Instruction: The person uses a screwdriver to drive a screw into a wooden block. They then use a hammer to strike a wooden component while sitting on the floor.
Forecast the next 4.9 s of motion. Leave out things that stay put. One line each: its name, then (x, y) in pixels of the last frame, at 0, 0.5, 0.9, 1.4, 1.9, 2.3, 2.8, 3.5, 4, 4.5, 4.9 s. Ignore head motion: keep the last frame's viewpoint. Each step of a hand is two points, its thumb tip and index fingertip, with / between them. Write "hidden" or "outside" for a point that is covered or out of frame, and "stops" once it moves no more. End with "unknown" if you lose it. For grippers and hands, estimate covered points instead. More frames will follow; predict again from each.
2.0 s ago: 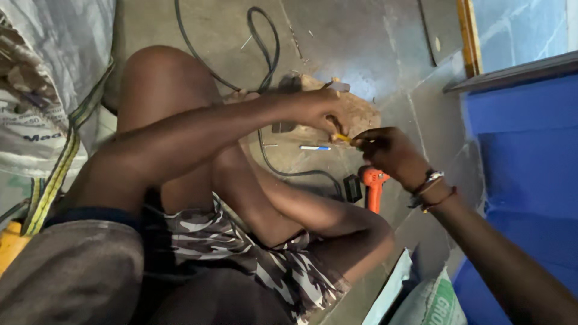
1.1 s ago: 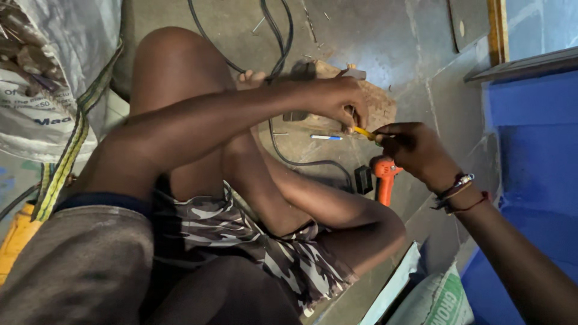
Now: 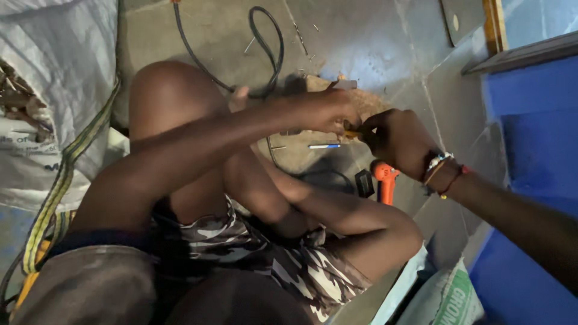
screwdriver with green handle and yellow shaft: (362, 135) (356, 137) (352, 130) (356, 117) (357, 130) (361, 148) (362, 179) (370, 186) (367, 178) (365, 174) (357, 174)
flat wooden block: (357, 106) (357, 106) (357, 106) (357, 106) (336, 108) (339, 111) (334, 129) (343, 126) stops
left hand: (343, 136)/(354, 129) (338, 131)/(352, 129) (335, 124)/(348, 124) (335, 116)/(346, 111) (326, 92)/(338, 86) (316, 91)/(319, 78) (306, 126)/(305, 103) (321, 166)/(331, 168) (323, 166)/(332, 166) (324, 161)/(333, 161) (329, 160)/(336, 161)
right hand: (367, 137)/(361, 130) (365, 142)/(357, 137) (357, 133)/(353, 131) (369, 129)/(362, 125) (379, 144)/(364, 137) (384, 161)/(369, 156) (386, 195)/(374, 187) (393, 196)/(379, 182) (386, 182)/(372, 170) (378, 177)/(366, 172) (378, 191)/(368, 176)

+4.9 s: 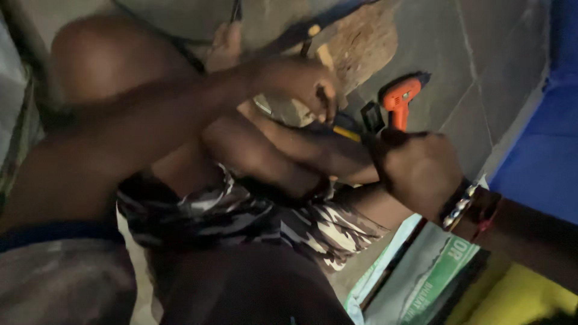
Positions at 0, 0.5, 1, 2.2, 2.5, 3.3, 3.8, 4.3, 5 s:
screwdriver with green handle and yellow shaft: (359, 137) (363, 133) outside (309, 15) (305, 14) (310, 16) (310, 17) (308, 16) (309, 9)
small hammer with wooden handle: (323, 54) (323, 54) (326, 66) (396, 136) (371, 142) (289, 190) (310, 161) (333, 152) (299, 156)
left hand: (324, 122)/(333, 120) (352, 129)/(365, 119) (300, 10)/outside (287, 34)/(289, 20) (288, 30)/(287, 20) (293, 32)/(291, 20) (297, 33)/(294, 23) (294, 27)/(291, 17) (290, 30)/(291, 20)
right hand: (385, 160)/(372, 141) (404, 141)/(408, 111) (334, 103)/(343, 89) (375, 160)/(362, 165) (353, 168)/(342, 166) (320, 193)/(319, 183) (323, 182)/(326, 175) (330, 165)/(318, 170) (310, 181)/(314, 171)

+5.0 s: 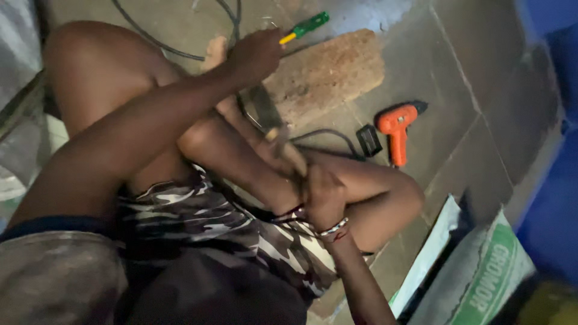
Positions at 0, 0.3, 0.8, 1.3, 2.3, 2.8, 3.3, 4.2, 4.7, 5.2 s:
screwdriver with green handle and yellow shaft: (291, 37) (290, 42) (287, 44) (292, 38) (297, 33) (345, 122) (344, 123) (342, 126) (331, 144) (329, 138)
small hammer with wooden handle: (292, 154) (293, 156) (316, 92) (309, 82) stops
left hand: (277, 55)/(277, 48) (276, 56)/(277, 48) (278, 52)/(277, 43) (278, 54)/(277, 47) (285, 42)/(283, 37) (321, 135)/(330, 135) (305, 130)/(312, 130) (301, 125)/(308, 127) (298, 129)/(309, 130) (300, 127)/(315, 125)
right hand: (307, 182)/(310, 172) (309, 182)/(313, 171) (317, 136)/(326, 108) (293, 135)/(289, 122) (304, 130)/(304, 127) (406, 92)/(405, 65) (415, 113)/(398, 105) (396, 130)/(397, 122) (368, 155)/(370, 146) (358, 152)/(358, 152)

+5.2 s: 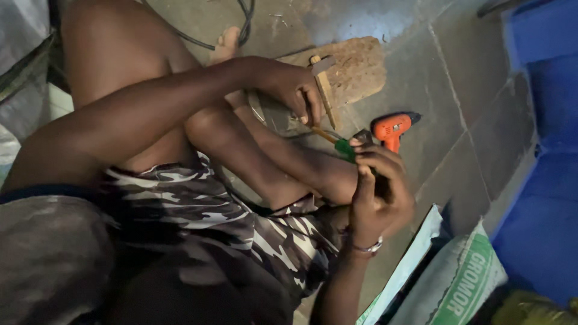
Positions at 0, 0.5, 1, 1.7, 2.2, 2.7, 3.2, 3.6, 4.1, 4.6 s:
screwdriver with green handle and yellow shaft: (334, 141) (342, 125) (341, 125) (342, 126) (334, 127) (343, 130) (346, 139) (341, 134) (346, 130) (349, 139)
left hand: (306, 125)/(320, 126) (320, 123)/(333, 121) (320, 121)/(334, 125) (321, 123)/(333, 124) (319, 132)/(331, 130) (325, 131)/(332, 135) (329, 138)/(339, 137) (323, 136)/(335, 136) (329, 137)/(338, 132) (323, 135)/(332, 133)
right hand: (364, 159)/(364, 159) (377, 130)/(377, 119) (383, 132)/(386, 124) (378, 132)/(386, 121) (365, 136)/(366, 124) (368, 139)/(375, 123) (359, 143)/(376, 139) (350, 143)/(360, 141) (357, 134)/(371, 133) (362, 148)/(345, 143)

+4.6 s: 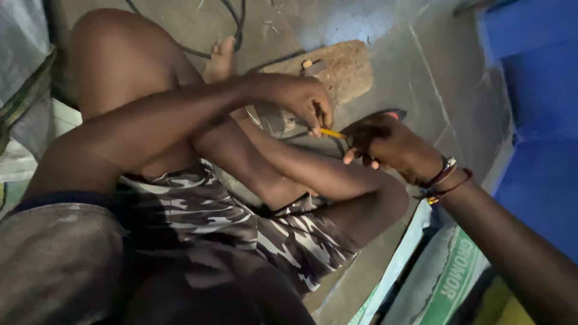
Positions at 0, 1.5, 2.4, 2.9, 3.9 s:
screwdriver with green handle and yellow shaft: (342, 136) (341, 133) (335, 130) (335, 132) (358, 162)
left hand: (317, 134)/(326, 132) (290, 123)/(299, 124) (290, 124)/(299, 123) (291, 125)/(301, 124) (284, 126)/(292, 124)
right hand: (356, 143)/(339, 140) (360, 141)/(350, 137) (355, 147)/(339, 129) (360, 149)/(344, 127) (369, 178)/(368, 158)

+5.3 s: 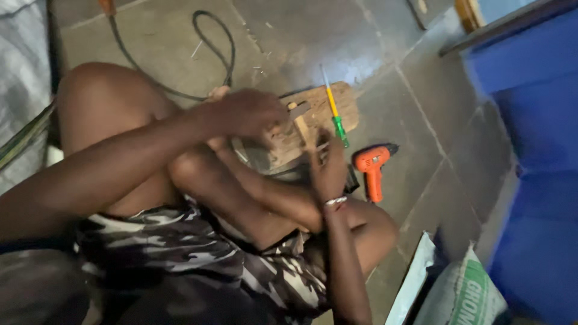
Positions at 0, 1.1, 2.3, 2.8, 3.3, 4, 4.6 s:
small hammer with wooden handle: (303, 129) (320, 165) (279, 184) (276, 202) (317, 177) (305, 183) (283, 193)
left hand: (266, 149)/(278, 130) (256, 149)/(281, 90) (250, 142)/(279, 88) (247, 142)/(280, 89) (247, 142)/(279, 88) (249, 143)/(280, 88) (243, 132)/(279, 90)
right hand: (312, 150)/(323, 135) (312, 184)/(306, 191) (295, 210)/(298, 199) (301, 207)/(301, 202) (312, 191)/(310, 195) (301, 193)/(300, 208) (297, 206)/(305, 198)

